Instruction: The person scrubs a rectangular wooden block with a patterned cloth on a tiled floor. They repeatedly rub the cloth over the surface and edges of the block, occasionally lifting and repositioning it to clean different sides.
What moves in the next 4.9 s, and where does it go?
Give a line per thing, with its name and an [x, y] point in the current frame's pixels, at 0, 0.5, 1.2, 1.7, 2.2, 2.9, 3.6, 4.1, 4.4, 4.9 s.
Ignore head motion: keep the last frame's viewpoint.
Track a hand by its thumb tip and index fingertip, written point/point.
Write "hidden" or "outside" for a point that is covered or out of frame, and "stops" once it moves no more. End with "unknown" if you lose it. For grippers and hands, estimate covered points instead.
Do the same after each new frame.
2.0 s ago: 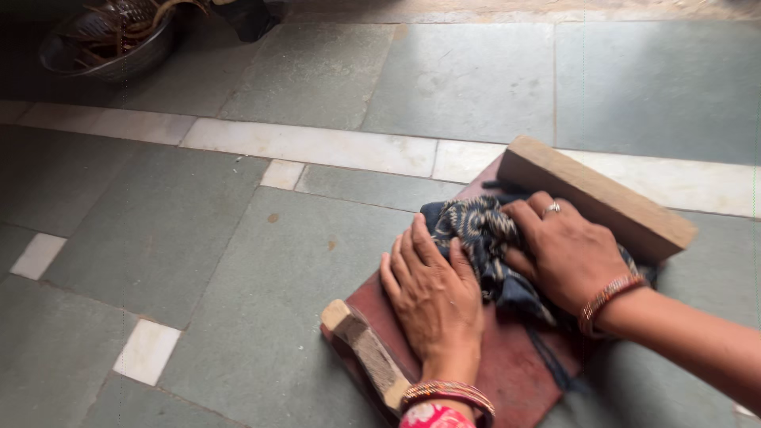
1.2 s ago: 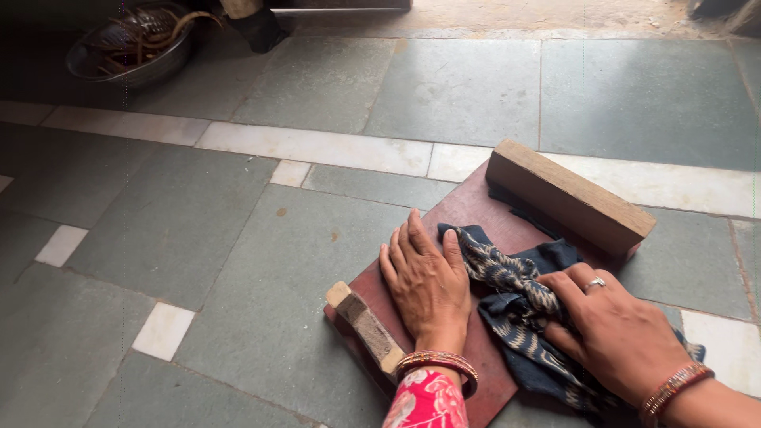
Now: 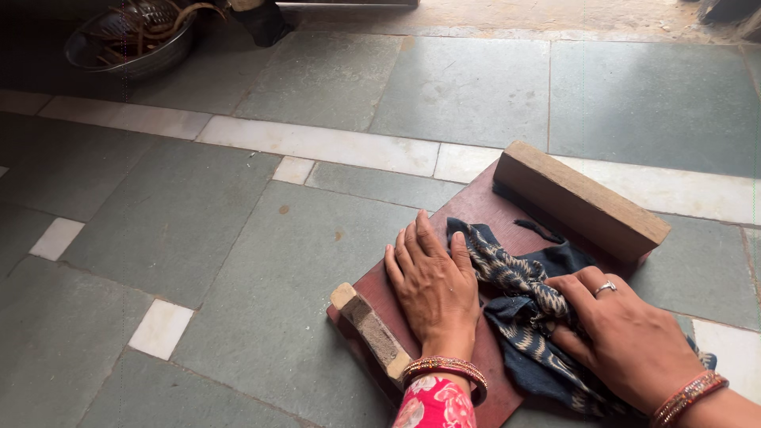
reddish-brown wooden board with two block feet: [497, 297] [497, 282] [496, 299] [494, 285] [495, 278] [480, 254] [450, 231] [430, 252] [409, 217] [487, 231]
dark blue patterned cloth: [537, 307] [480, 220] [534, 308] [488, 223] [522, 260] [414, 127] [417, 58] [402, 109] [337, 68] [442, 114]
left hand: [460, 231]/[419, 210] [456, 225]/[417, 207] [457, 234]/[419, 210] [457, 227]/[418, 205] [480, 224]/[425, 207] [391, 98]/[362, 94] outside outside outside outside
right hand: [553, 331]/[553, 284] [479, 218]/[484, 185] [541, 332]/[543, 284] [483, 223]/[489, 186] [517, 267]/[516, 220] [582, 240]/[597, 202] [614, 67]/outside outside outside [448, 27]/[451, 27]

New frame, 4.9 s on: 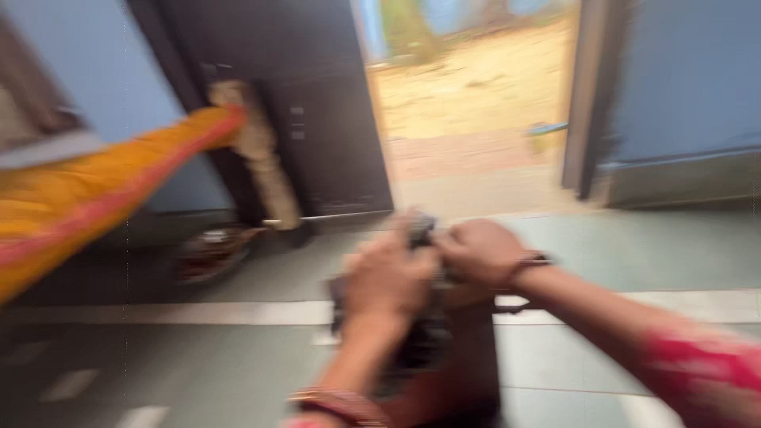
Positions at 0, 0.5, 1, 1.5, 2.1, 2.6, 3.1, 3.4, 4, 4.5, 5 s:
reddish-brown wooden board with two block feet: [438, 357] [408, 363] [406, 357] [406, 365] [409, 331] [410, 316] [414, 299] [399, 304] [403, 299] [395, 300] [405, 297]
dark blue patterned cloth: [402, 303] [365, 305] [361, 307] [351, 315] [337, 274] [347, 289] [349, 280] [370, 272] [325, 286] [372, 267] [347, 284]
left hand: [412, 246]/[396, 209] [383, 238]/[368, 218] [377, 244]/[367, 199] [332, 253]/[327, 226] [418, 232]/[415, 216] [367, 225]/[348, 221] [383, 219]/[363, 227] [425, 203]/[403, 208] [320, 224]/[300, 235] [424, 205]/[398, 213] [350, 220]/[332, 228]
right hand: [396, 251]/[397, 245] [391, 229]/[409, 249] [395, 225]/[415, 251] [415, 233]/[417, 235] [427, 215]/[437, 208] [425, 218]/[431, 217] [423, 223]/[428, 221] [425, 218]/[431, 217] [423, 222]/[429, 220] [424, 219]/[429, 218] [420, 225]/[427, 224]

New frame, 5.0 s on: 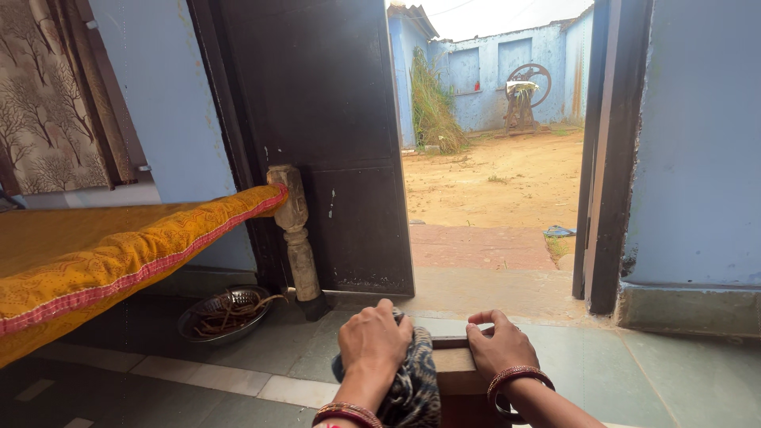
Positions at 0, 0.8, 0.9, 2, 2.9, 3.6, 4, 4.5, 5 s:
reddish-brown wooden board with two block feet: [452, 398] [432, 389] [432, 391] [451, 386] [443, 384] [458, 389] [447, 389] [463, 388] [448, 396]
dark blue patterned cloth: [398, 378] [414, 360] [414, 362] [416, 354] [375, 364] [426, 358] [384, 365] [405, 359] [455, 361]
left hand: [406, 316]/[389, 321] [477, 318]/[449, 321] [479, 317]/[452, 320] [464, 313]/[439, 313] [385, 312]/[364, 320] [482, 328]/[455, 322] [399, 313]/[377, 314] [461, 334]/[436, 331] [461, 272]/[448, 287]
right hand: [470, 326]/[476, 324] [479, 303]/[483, 320] [483, 302]/[483, 319] [477, 316]/[479, 340] [480, 314]/[484, 342] [481, 308]/[488, 343] [477, 310]/[486, 343] [478, 307]/[483, 340] [482, 303]/[488, 324]

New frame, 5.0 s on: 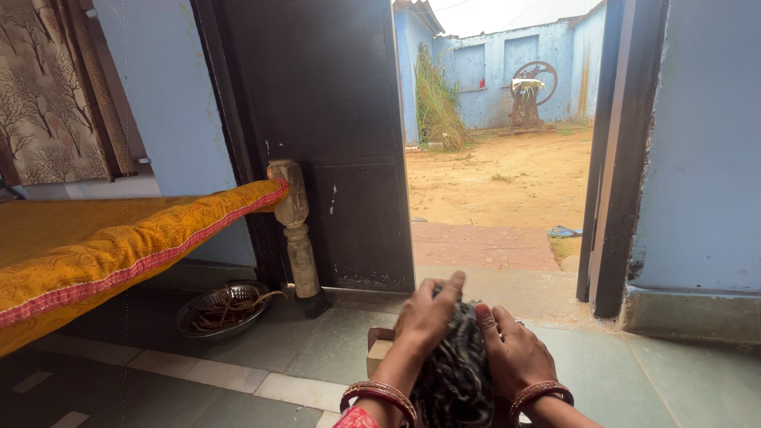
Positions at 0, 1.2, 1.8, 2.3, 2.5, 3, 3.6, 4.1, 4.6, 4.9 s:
reddish-brown wooden board with two block feet: [446, 402] [403, 416] [454, 407] [533, 411] [546, 424] outside outside [433, 418] [436, 386] [453, 401]
dark blue patterned cloth: [454, 366] [499, 339] [549, 382] [546, 370] [545, 365] [543, 353] [458, 354] [451, 360] [456, 349] [462, 342]
left hand: [462, 275]/[448, 289] [392, 381]/[375, 323] [416, 370]/[410, 353] [509, 335]/[489, 330] [519, 327]/[510, 336] [371, 335]/[384, 381] [368, 320]/[366, 356] [412, 403]/[376, 358] [435, 403]/[407, 353] [443, 394]/[412, 352]
right hand: [482, 307]/[488, 328] [520, 312]/[551, 304] [500, 340]/[505, 348] [528, 339]/[511, 359] [530, 338]/[510, 352] [516, 304]/[524, 314] [437, 373]/[447, 331] [439, 369]/[445, 348] [448, 361]/[450, 339] [461, 359]/[461, 328]

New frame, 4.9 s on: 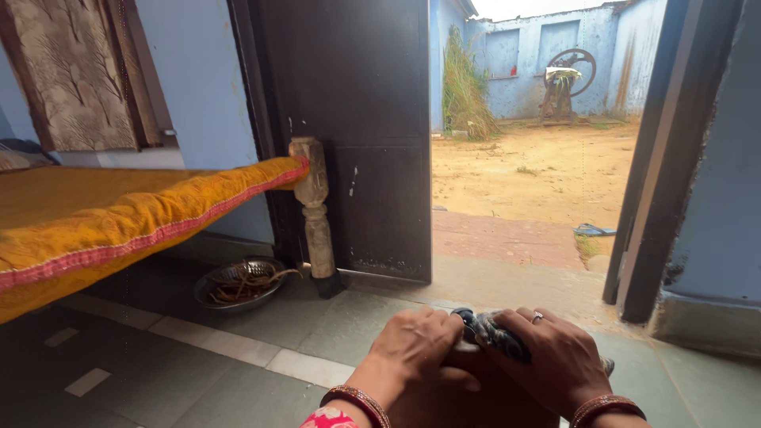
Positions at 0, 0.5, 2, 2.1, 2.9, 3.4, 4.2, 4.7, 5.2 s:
reddish-brown wooden board with two block feet: [487, 398] [475, 407] [495, 349] [497, 350] [471, 342] [465, 346] [449, 348] [475, 339] [448, 346]
dark blue patterned cloth: [499, 336] [481, 327] [534, 318] [575, 315] [513, 348] [508, 352] [498, 341] [515, 348] [494, 337]
left hand: [477, 390]/[443, 343] [455, 321]/[444, 330] [447, 321]/[441, 327] [452, 319]/[443, 329] [444, 315]/[437, 324] [444, 315]/[440, 332] stops
right hand: [498, 354]/[499, 321] [493, 349]/[486, 312] [555, 301]/[560, 293] [582, 282]/[593, 275] [468, 342]/[459, 325] [473, 353]/[461, 336] [462, 360]/[449, 339] [465, 364]/[450, 340] [480, 350]/[479, 325]

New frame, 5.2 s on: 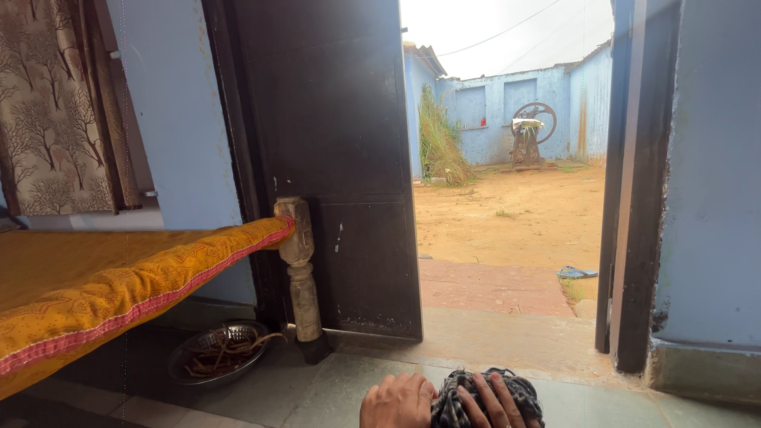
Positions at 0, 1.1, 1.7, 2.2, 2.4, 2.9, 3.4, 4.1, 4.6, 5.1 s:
reddish-brown wooden board with two block feet: [435, 414] outside outside outside outside outside outside outside outside outside
dark blue patterned cloth: [482, 399] outside outside outside outside [449, 410] [454, 403] [442, 424] outside outside
left hand: [429, 382]/[428, 396] [434, 403]/[430, 383] [439, 407]/[434, 379] [438, 416]/[433, 386] [425, 384]/[419, 356] [399, 387]/[408, 348] [398, 391]/[410, 348] stops
right hand: [469, 415]/[465, 387] outside/[470, 394] outside outside/[475, 399] outside/[474, 421] [468, 403]/[445, 366] [473, 386]/[461, 348] [462, 417]/[440, 383] outside/[429, 406] outside/[435, 402]

